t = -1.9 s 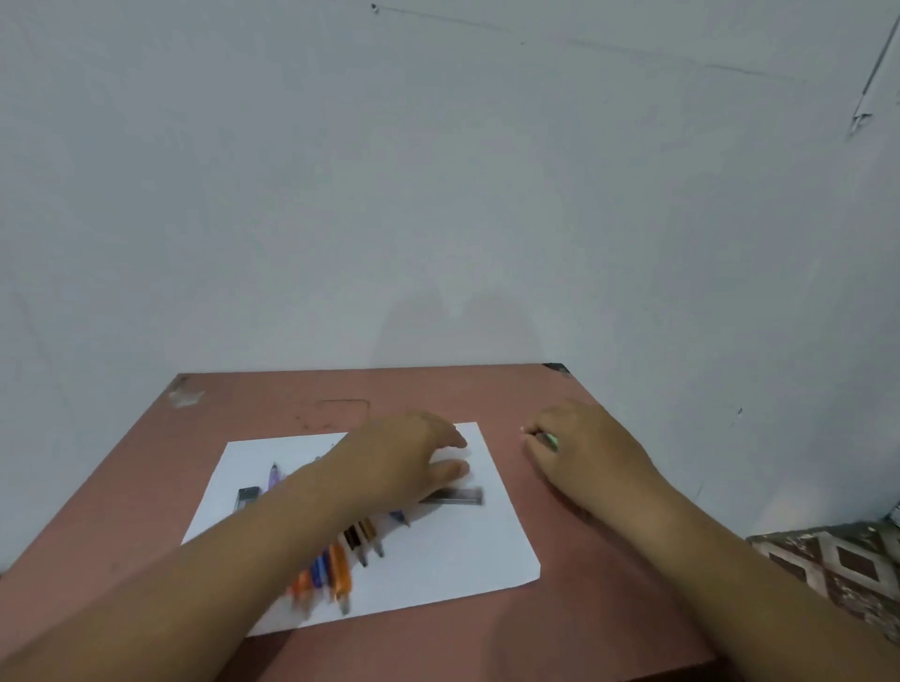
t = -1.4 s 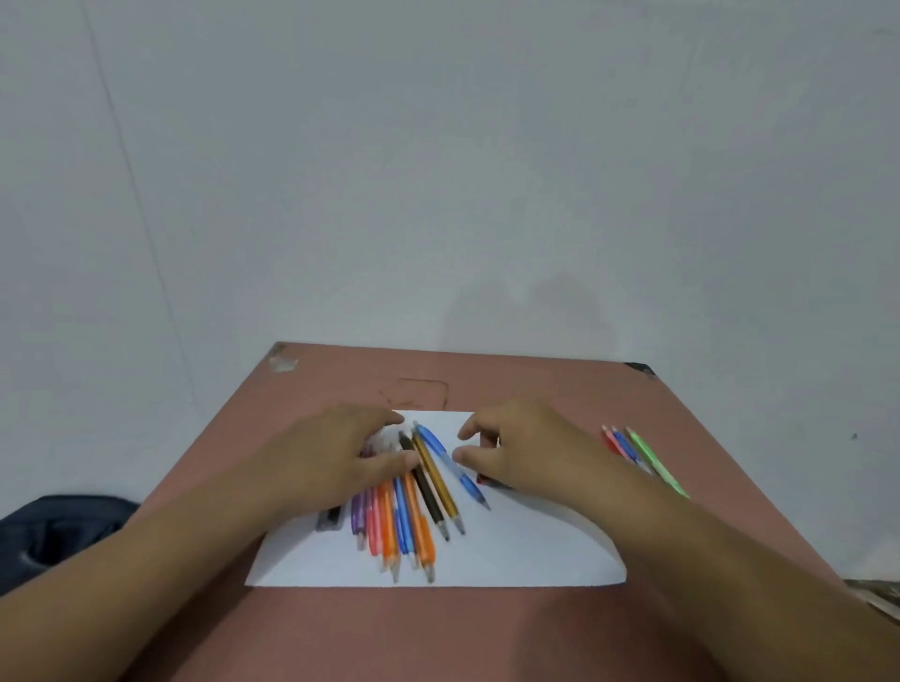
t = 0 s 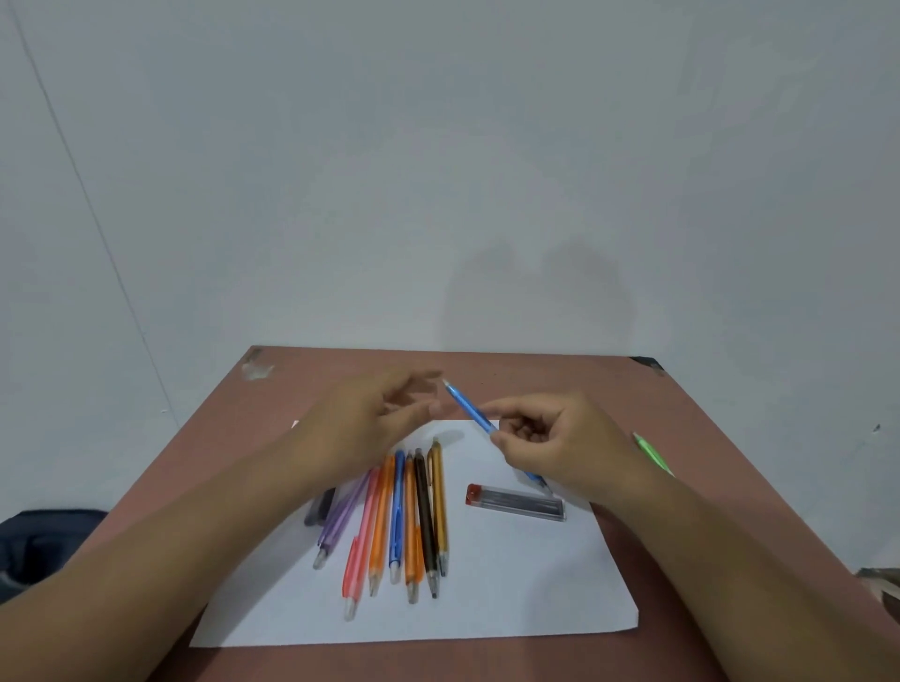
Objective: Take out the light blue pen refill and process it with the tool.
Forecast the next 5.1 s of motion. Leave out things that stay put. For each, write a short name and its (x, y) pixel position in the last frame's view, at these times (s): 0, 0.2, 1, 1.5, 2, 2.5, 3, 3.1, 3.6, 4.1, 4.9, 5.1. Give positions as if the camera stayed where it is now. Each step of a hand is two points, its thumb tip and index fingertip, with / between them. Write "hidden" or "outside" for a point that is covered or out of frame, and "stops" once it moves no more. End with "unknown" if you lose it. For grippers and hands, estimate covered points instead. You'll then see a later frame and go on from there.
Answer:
light blue mechanical pencil: (492, 430) (491, 424) (509, 408) (536, 407) (535, 408) (535, 412) (535, 416) (534, 413) (495, 408) (483, 414) (485, 429) (485, 429)
clear lead case with red cap: (515, 502) (515, 502) (515, 502) (515, 502) (515, 502) (515, 502) (515, 502) (515, 502) (515, 502) (515, 502) (515, 502) (491, 471)
small clear pencil cap: (446, 382) (442, 385) hidden hidden (452, 426) stops
tiny white pencil eraser: hidden hidden (464, 392) (470, 387) (463, 392) (448, 407) (447, 433) stops
left hand: (445, 403)/(452, 374) (438, 389)/(452, 387) (434, 405)/(447, 407) (454, 422)/(453, 427) (461, 394)/(467, 387) (447, 400)/(450, 410) (450, 428)/(448, 435) (447, 423)/(446, 431) (433, 401)/(442, 377) (434, 402)/(444, 396) (425, 384)/(435, 379) (443, 410)/(452, 399)
right hand: (496, 436)/(477, 411) (497, 434)/(475, 410) (515, 417)/(510, 429) (519, 414)/(517, 423) (513, 417)/(508, 421) (518, 420)/(513, 427) (529, 422)/(520, 437) (540, 421)/(529, 435) (509, 409)/(489, 400) (500, 412)/(485, 403) (491, 515)/(485, 476) (486, 477)/(489, 463)

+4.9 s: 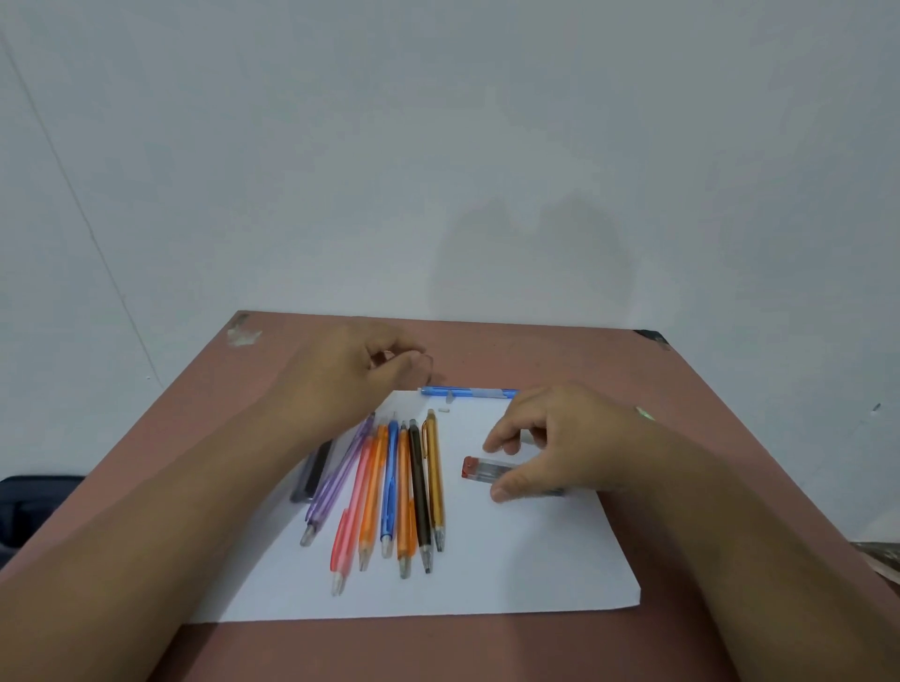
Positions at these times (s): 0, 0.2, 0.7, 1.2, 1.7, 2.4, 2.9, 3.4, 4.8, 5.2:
clear lead case with red cap: (503, 475) (491, 443) (483, 413) (510, 386) (505, 375) (499, 370) (500, 370) (500, 365) (513, 354) (521, 360)
left hand: (422, 352)/(433, 348) (440, 379)/(450, 368) (457, 395)/(473, 390) (452, 361)/(472, 364) (469, 380)/(484, 397) (458, 391)/(479, 396) (457, 386)/(477, 393) (467, 384)/(474, 391) (446, 359)/(455, 373) (426, 338)/(434, 355)
right hand: (489, 489)/(484, 449) (485, 450)/(488, 436) (481, 428)/(483, 407) (512, 401)/(483, 375) (533, 379)/(494, 352) (535, 369)/(494, 327) (530, 372)/(497, 342) (536, 367)/(503, 337) (542, 367)/(512, 330) (532, 373)/(512, 336)

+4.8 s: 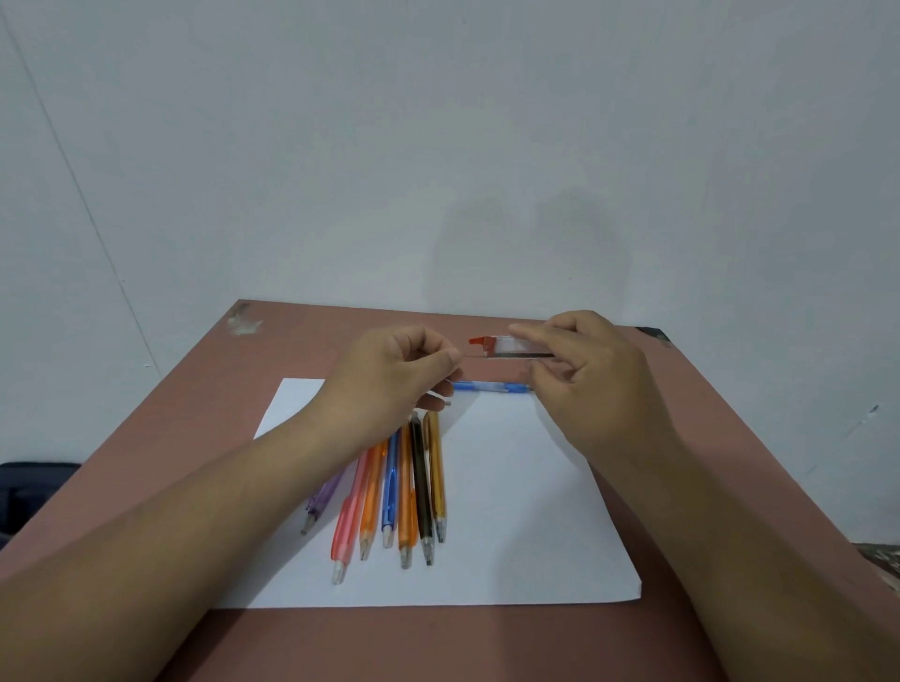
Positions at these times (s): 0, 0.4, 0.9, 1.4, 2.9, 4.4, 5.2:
light blue mechanical pencil: (482, 385) (482, 385) (482, 385) (482, 385) (482, 385) (453, 354) (412, 317)
clear lead case with red cap: (516, 347) (524, 353) (523, 360) (504, 370) (503, 472) stops
thin pencil lead: (475, 356) (465, 343) (442, 327) (426, 311) (457, 349) (505, 347) (495, 337)
left hand: (449, 351)/(459, 365) (430, 329)/(437, 346) (399, 309)/(407, 327) (383, 298)/(395, 314) (426, 335)/(425, 348) (415, 336)/(414, 339) (422, 321)/(427, 261)
right hand: (545, 361)/(517, 323) (535, 367)/(516, 329) (524, 374)/(506, 345) (491, 388)/(502, 356) (485, 435)/(462, 414) (517, 363)/(510, 362) (515, 351)/(517, 334)

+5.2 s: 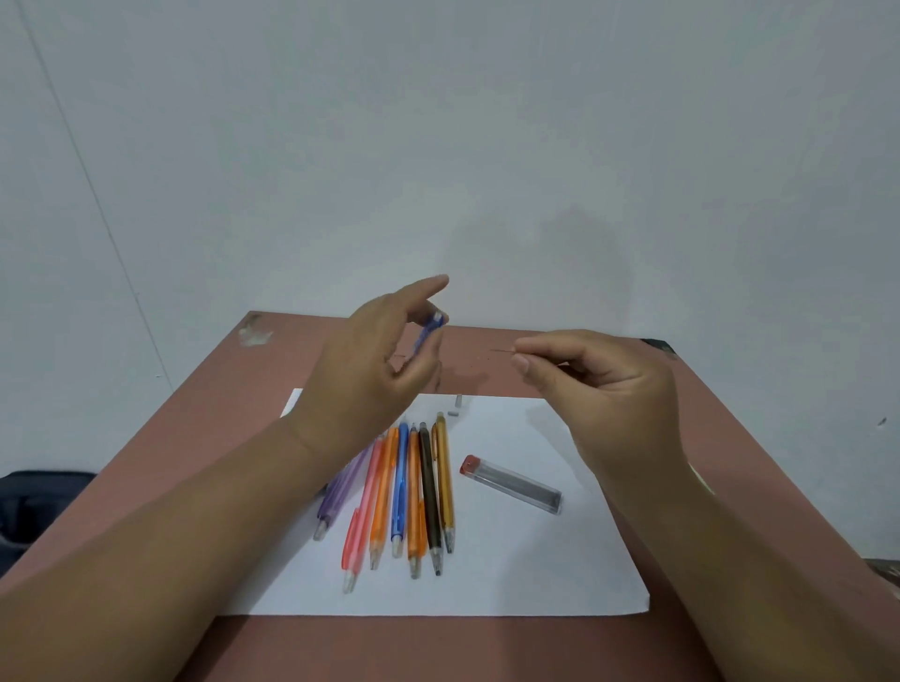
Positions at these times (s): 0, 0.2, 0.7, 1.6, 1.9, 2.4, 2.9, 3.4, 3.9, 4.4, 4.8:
light blue mechanical pencil: (426, 332) (436, 354) (451, 359) (455, 373) (456, 353) (426, 321) (425, 347) (428, 329) (436, 355) (452, 370) (452, 374)
tiny white pencil eraser: (454, 415) (454, 415) (454, 415) (454, 415) (454, 415) (454, 415) (454, 415) (470, 389) (489, 358) (484, 366) (481, 372)
thin pencil lead: (503, 350) (502, 350) (491, 361) (492, 336) (493, 328) hidden hidden hidden hidden hidden hidden
left hand: (431, 334)/(437, 275) (466, 350)/(460, 280) (476, 366)/(477, 288) (486, 382)/(486, 293) (467, 360)/(459, 277) (432, 326)/(416, 265) (434, 332)/(426, 270) (442, 335)/(426, 279) (449, 358)/(465, 300) (465, 373)/(487, 311) (467, 375)/(477, 286)
right hand: (522, 363)/(525, 347) (524, 362)/(528, 342) (512, 370)/(510, 352) (504, 371)/(500, 343) (504, 373)/(504, 330) (478, 403)/(463, 384) (459, 418)/(452, 411) (470, 409)/(469, 421) (498, 362)/(502, 334) (494, 369)/(499, 329) (487, 366)/(496, 329)

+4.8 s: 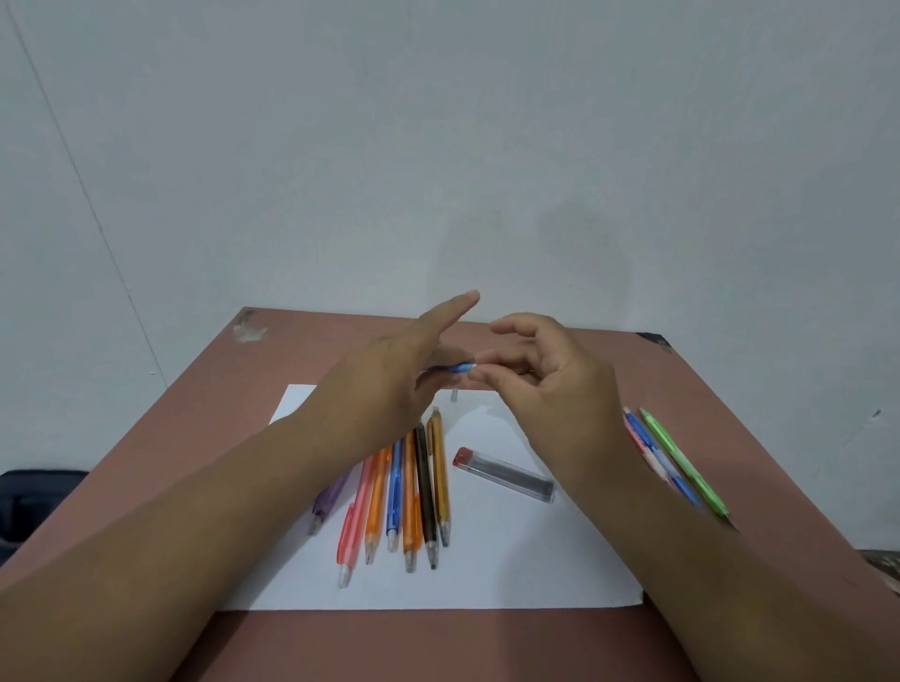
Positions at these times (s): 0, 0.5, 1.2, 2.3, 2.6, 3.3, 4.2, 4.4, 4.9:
light blue mechanical pencil: (447, 368) (413, 355) (426, 365) (529, 349) (572, 358) (584, 364) (591, 362) stops
small clear pencil cap: (454, 395) (454, 395) (469, 366) (568, 303) (634, 305) (652, 309) (664, 313) stops
tiny white pencil eraser: (475, 366) (445, 356) (461, 365) hidden hidden hidden hidden hidden hidden
left hand: (462, 369)/(471, 280) (434, 359)/(445, 303) (450, 366)/(462, 308) (501, 392)/(502, 363) (494, 347)/(530, 405) (494, 350)/(548, 427) (485, 346)/(551, 423) (487, 345)/(550, 423) (491, 367)/(545, 425)
right hand: (482, 360)/(490, 323) (459, 391)/(436, 378) (475, 362)/(465, 353) (568, 298)/(542, 304) (628, 291)/(606, 295) (641, 299)/(634, 306) (648, 302)/(651, 315) stops

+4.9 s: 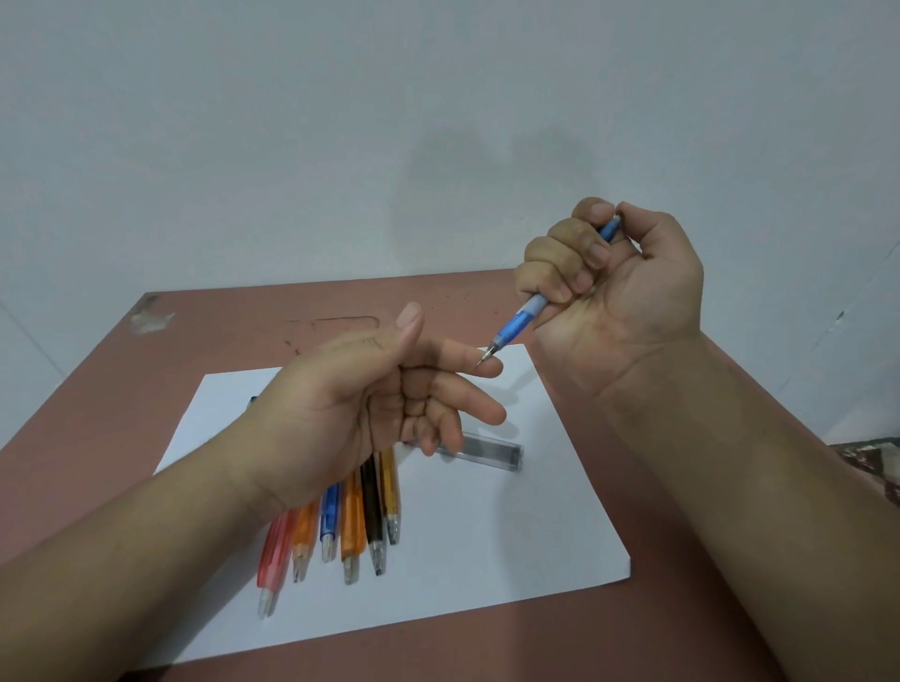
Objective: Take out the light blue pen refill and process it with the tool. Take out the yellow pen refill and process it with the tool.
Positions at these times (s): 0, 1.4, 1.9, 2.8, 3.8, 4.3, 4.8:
light blue mechanical pencil: (543, 297) (451, 267) (641, 335) (635, 380) (633, 380) (633, 380) hidden
clear lead case with red cap: (478, 450) (478, 450) hidden hidden (487, 394) hidden hidden
small clear pencil cap: (619, 217) (445, 182) (604, 284) (616, 352) (609, 353) (605, 354) hidden
yellow mechanical pencil: (390, 489) (390, 489) (390, 489) (390, 489) (390, 489) (376, 469) (403, 436)
left hand: (414, 317)/(492, 378) (456, 364)/(458, 384) (588, 442)/(574, 389) (577, 432)/(561, 375) (341, 424)/(364, 392) (318, 406)/(336, 391) (314, 403)/(340, 390)
right hand: (604, 213)/(599, 227) (452, 282)/(424, 283) (638, 336)/(639, 354) (642, 364)/(638, 378) (478, 393)/(528, 422) (400, 423)/(363, 416) (435, 396)/(422, 403)

